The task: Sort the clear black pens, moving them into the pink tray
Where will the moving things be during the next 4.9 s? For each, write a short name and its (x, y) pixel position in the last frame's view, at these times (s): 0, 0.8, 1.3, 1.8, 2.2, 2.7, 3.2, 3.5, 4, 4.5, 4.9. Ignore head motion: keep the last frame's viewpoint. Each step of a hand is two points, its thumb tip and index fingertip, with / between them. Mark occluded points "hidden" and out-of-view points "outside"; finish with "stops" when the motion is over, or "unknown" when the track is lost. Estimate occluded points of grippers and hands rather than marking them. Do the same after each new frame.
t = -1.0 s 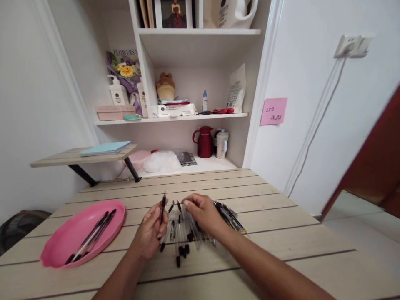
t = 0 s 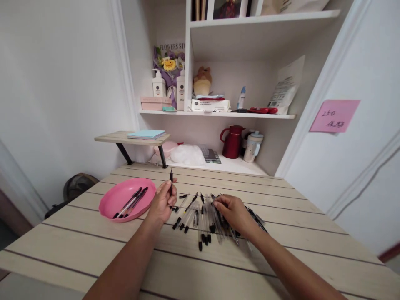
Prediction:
clear black pen: (171, 186) (179, 188) (209, 178) (216, 177) (216, 178) (220, 178) (220, 179) (220, 180) (219, 180) (218, 184) (214, 186)
small metal pen tip: hidden hidden (219, 163) (221, 169) (221, 172) hidden hidden hidden hidden hidden hidden
left hand: (171, 183)/(175, 180) (181, 184)/(186, 185) (211, 175)/(214, 179) (216, 178)/(219, 182) (218, 178)/(219, 181) (220, 178)/(223, 183) (220, 178)/(221, 187) (220, 179)/(221, 187) (218, 179)/(222, 184) (217, 181)/(221, 185) (213, 183)/(217, 182)
right hand: (217, 203)/(215, 210) (198, 187)/(197, 188) (221, 161)/(218, 159) (221, 167)/(219, 169) (220, 170)/(221, 173) (224, 168)/(225, 171) (224, 169)/(220, 170) (225, 170)/(223, 172) (227, 167)/(221, 171) (223, 172)/(222, 174) (262, 206)/(263, 210)

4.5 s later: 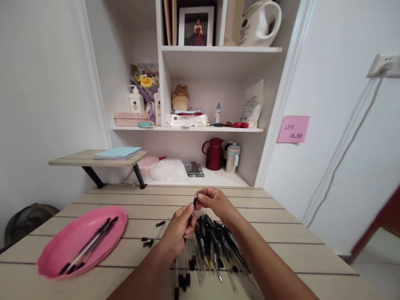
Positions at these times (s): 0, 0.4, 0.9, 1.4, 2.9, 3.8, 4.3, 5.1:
clear black pen: (192, 212) (188, 213) (192, 218) (199, 226) (208, 236) (91, 239) stops
clear pen barrel: hidden hidden hidden hidden (159, 234) (159, 234) (159, 234) (163, 226)
clear pen cap with black clip: hidden hidden (243, 231) (242, 220) (218, 217) hidden hidden hidden
left hand: (193, 206)/(199, 209) (190, 208)/(195, 206) (195, 216)/(198, 211) (203, 222)/(206, 219) (209, 235)/(216, 237) (95, 231)/(98, 225) (150, 235)/(155, 232) (162, 230)/(160, 234)
right hand: (198, 195)/(198, 197) (243, 226)/(244, 231) (247, 240)/(240, 233) (243, 226)/(246, 227) (216, 219)/(218, 215) (258, 231)/(260, 237) (260, 233)/(262, 239) (255, 229)/(256, 235)

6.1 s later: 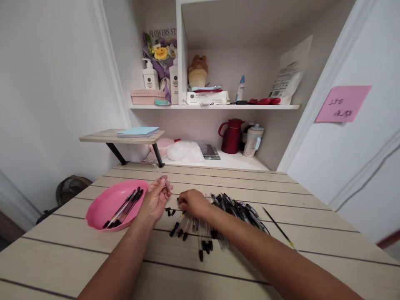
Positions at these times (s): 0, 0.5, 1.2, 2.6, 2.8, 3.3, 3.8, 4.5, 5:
clear pen barrel: (164, 182) (166, 184) (175, 187) (173, 189) (175, 188) (181, 191) (193, 196) (175, 186) (172, 190)
small black pen end plug: hidden (178, 198) (187, 188) hidden hidden hidden (202, 209) (184, 200) hidden
left hand: (166, 182)/(166, 178) (168, 183)/(167, 183) (177, 187)/(174, 185) (178, 190)/(180, 183) (178, 192)/(180, 185) (184, 194)/(186, 186) (197, 198)/(196, 191) (179, 186)/(177, 180) (173, 187)/(176, 183)
right hand: (183, 206)/(180, 206) (178, 198)/(178, 198) (187, 184)/(189, 186) (198, 196)/(194, 196) (203, 189)/(199, 189) (251, 189)/(250, 193) (202, 217)/(202, 217) (202, 188)/(200, 198) (196, 197)/(194, 197)

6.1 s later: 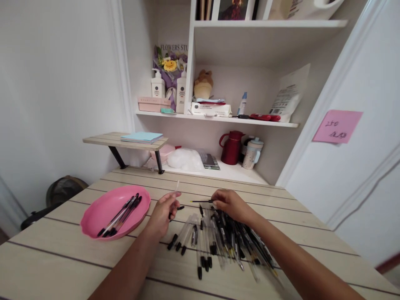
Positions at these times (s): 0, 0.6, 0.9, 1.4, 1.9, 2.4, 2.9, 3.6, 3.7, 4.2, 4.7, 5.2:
clear pen barrel: (174, 200) (194, 209) (198, 209) (199, 209) (199, 210) (199, 210) (201, 212) (199, 216) (199, 216) (196, 212) (182, 202) (168, 192)
ink refill with black grip: (202, 202) (225, 191) (229, 189) (231, 188) (230, 189) (230, 189) (229, 193) (207, 208) (206, 208) hidden hidden hidden
left hand: (177, 197)/(180, 195) (194, 209)/(198, 210) (196, 211)/(201, 213) (197, 212)/(202, 213) (198, 213)/(202, 214) (198, 214)/(203, 214) (201, 217)/(202, 212) (203, 216)/(206, 214) (203, 216)/(206, 218) (198, 210)/(201, 206) (185, 202)/(185, 198) (169, 191)/(169, 187)
right hand: (214, 204)/(213, 204) (239, 183)/(235, 183) (244, 182)/(238, 181) (247, 181)/(241, 180) (246, 181)/(239, 181) (246, 182)/(240, 182) (243, 183)/(237, 183) (211, 202)/(208, 203) (209, 203)/(206, 205) (221, 199)/(218, 201) (236, 209)/(235, 212) (207, 197)/(205, 199)

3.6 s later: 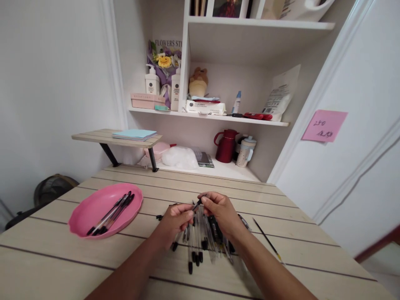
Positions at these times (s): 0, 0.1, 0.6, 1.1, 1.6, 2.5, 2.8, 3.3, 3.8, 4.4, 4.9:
clear pen barrel: (191, 212) (191, 213) (187, 209) (174, 199) (160, 189) (171, 197) (173, 197) (178, 200) (190, 206) (199, 218) (201, 218)
small metal pen tip: hidden hidden hidden hidden hidden hidden hidden hidden hidden (222, 198) (214, 205)
left hand: (194, 213)/(198, 211) (195, 213)/(197, 214) (189, 207)/(193, 203) (177, 199)/(177, 196) (162, 189)/(161, 185) (176, 196)/(172, 194) (177, 196)/(174, 194) (181, 198)/(180, 195) (193, 207)/(196, 206) (204, 220)/(206, 220) (205, 223)/(207, 224)
right hand: (202, 198)/(199, 200) (200, 199)/(198, 202) (212, 196)/(210, 197) (227, 205)/(226, 209) (200, 195)/(198, 196) (182, 216)/(183, 224) (184, 207)/(183, 220) (233, 202)/(233, 205) (237, 213)/(235, 215) (223, 199)/(221, 197) (217, 204)/(212, 203)

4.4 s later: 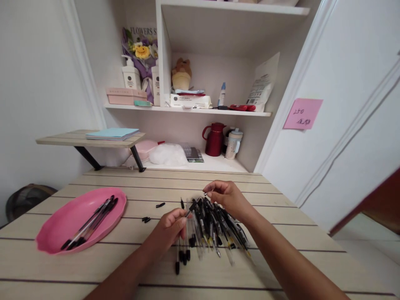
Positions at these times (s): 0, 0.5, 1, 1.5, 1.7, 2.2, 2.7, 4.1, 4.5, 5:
clear pen barrel: (184, 217) (186, 217) (186, 216) (187, 218) (187, 218) (188, 217) (185, 216) (165, 204) (167, 205) (168, 208)
small metal pen tip: (206, 194) (198, 203) (197, 203) hidden hidden hidden hidden hidden hidden hidden
left hand: (189, 219)/(192, 218) (190, 222)/(193, 223) (189, 222)/(192, 221) (189, 221)/(193, 221) (191, 222)/(193, 223) (190, 221)/(193, 221) (186, 217)/(192, 220) (166, 203)/(167, 194) (169, 205)/(170, 196) (170, 206)/(171, 197)
right hand: (207, 195)/(205, 194) (200, 202)/(196, 200) (196, 200)/(201, 206) (197, 204)/(196, 200) (199, 201)/(200, 204) (200, 202)/(198, 200) (215, 201)/(213, 204) (206, 198)/(209, 202) (194, 201)/(196, 198) (194, 195)/(196, 199)

